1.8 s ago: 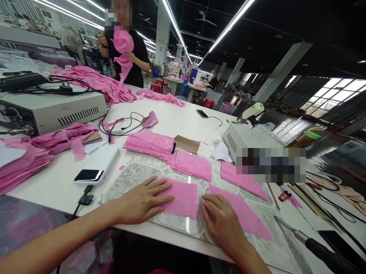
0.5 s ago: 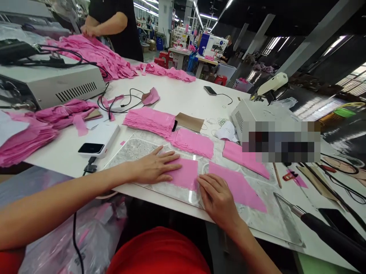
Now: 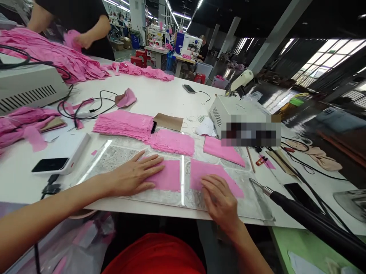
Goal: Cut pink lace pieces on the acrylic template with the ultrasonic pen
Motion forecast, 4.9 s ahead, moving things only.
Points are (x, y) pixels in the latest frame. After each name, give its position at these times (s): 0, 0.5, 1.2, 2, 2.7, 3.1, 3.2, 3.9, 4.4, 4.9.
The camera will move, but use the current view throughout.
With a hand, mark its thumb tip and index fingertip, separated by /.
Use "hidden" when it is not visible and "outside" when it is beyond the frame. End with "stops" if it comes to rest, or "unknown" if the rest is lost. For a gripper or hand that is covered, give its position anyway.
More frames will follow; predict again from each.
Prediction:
black ultrasonic pen with metal tip: (309, 220) (309, 220) (309, 220) (309, 220) (309, 220) (309, 220) (309, 220) (309, 220) (309, 220) (329, 223)
left hand: (157, 185)/(167, 168) (195, 187)/(203, 174) (193, 182)/(203, 168) (223, 190)/(228, 181) (226, 186)/(231, 178) (225, 185)/(230, 178) (225, 185)/(231, 178) (227, 188)/(234, 182) stops
right hand: (205, 190)/(198, 183) (246, 194)/(240, 183) (246, 194)/(242, 182) (249, 195)/(245, 191) stops

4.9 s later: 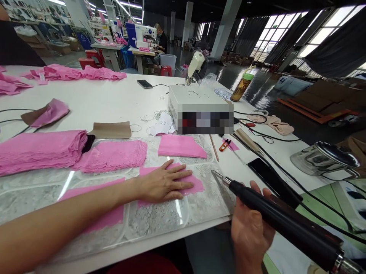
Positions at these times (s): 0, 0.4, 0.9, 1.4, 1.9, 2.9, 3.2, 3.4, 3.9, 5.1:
black ultrasonic pen with metal tip: (283, 213) (294, 210) (283, 207) (283, 205) (295, 213) (190, 212) (185, 211) (184, 210) (185, 210) (158, 232)

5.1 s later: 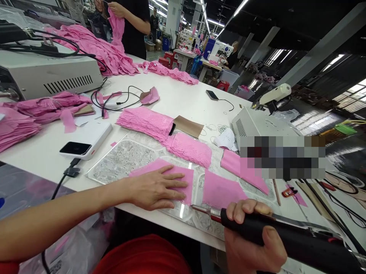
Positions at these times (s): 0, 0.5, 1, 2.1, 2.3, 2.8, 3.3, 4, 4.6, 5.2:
black ultrasonic pen with metal tip: (280, 237) (275, 231) (273, 230) (237, 207) (230, 203) (186, 191) (160, 183) (158, 180) stops
left hand: (174, 209)/(186, 200) (174, 209)/(185, 200) (173, 202)/(184, 195) (129, 181)/(152, 180) (129, 175)/(150, 175) (132, 172)/(150, 174) (132, 172)/(149, 174) (122, 176)/(140, 179) stops
right hand: (269, 227)/(257, 211) (262, 221)/(254, 210) (259, 219)/(251, 212) unknown

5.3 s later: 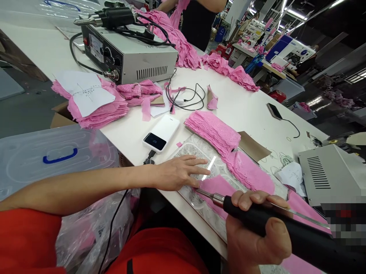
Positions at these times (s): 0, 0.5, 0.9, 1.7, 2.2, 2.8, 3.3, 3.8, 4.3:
black ultrasonic pen with metal tip: (283, 231) (281, 230) (292, 234) (286, 232) (285, 230) (283, 232) stops

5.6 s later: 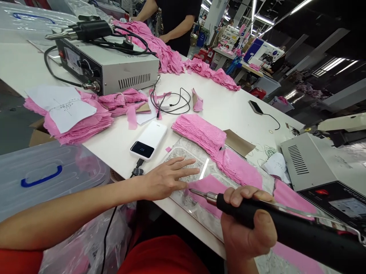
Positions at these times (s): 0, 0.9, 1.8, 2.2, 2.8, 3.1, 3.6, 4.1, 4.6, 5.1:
black ultrasonic pen with metal tip: (274, 223) (309, 200) (304, 197) (302, 197) (309, 200) (305, 203) (301, 201) (294, 201) (290, 202) (288, 201)
left hand: (181, 182)/(187, 188) (205, 191)/(209, 189) (204, 189)/(211, 187) (203, 189)/(211, 188) (201, 192)/(207, 188) (186, 195)/(198, 194) (183, 197)/(196, 195) (179, 198)/(192, 197) (177, 198)/(191, 197) (177, 195)/(191, 194)
right hand: (259, 209)/(257, 199) (277, 178)/(281, 176) (272, 177)/(276, 174) (271, 176)/(274, 174) (276, 179)/(278, 178) (271, 182)/(273, 179) (266, 181)/(267, 181) (263, 184)/(263, 182) (261, 187)/(259, 181) (257, 185)/(259, 181)

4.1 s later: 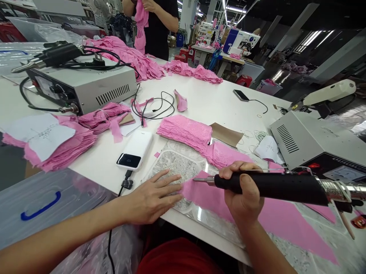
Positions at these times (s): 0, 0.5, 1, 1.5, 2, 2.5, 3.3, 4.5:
black ultrasonic pen with metal tip: (270, 186) (265, 187) (264, 186) (331, 188) (309, 183) (302, 181) (331, 187) (357, 199)
left hand: (171, 203)/(184, 199) (169, 203)/(183, 199) (168, 200)/(182, 196) (178, 201)/(192, 200) (197, 186)/(205, 181) (196, 184)/(204, 181) (195, 184)/(204, 181) (193, 182)/(205, 179)
right hand: (241, 174)/(243, 172) (238, 177)/(237, 172) (236, 176)/(238, 172) (303, 178)/(296, 161) (278, 169)/(278, 166) (272, 168)/(273, 167) (296, 174)/(297, 173) (316, 182)/(317, 181)

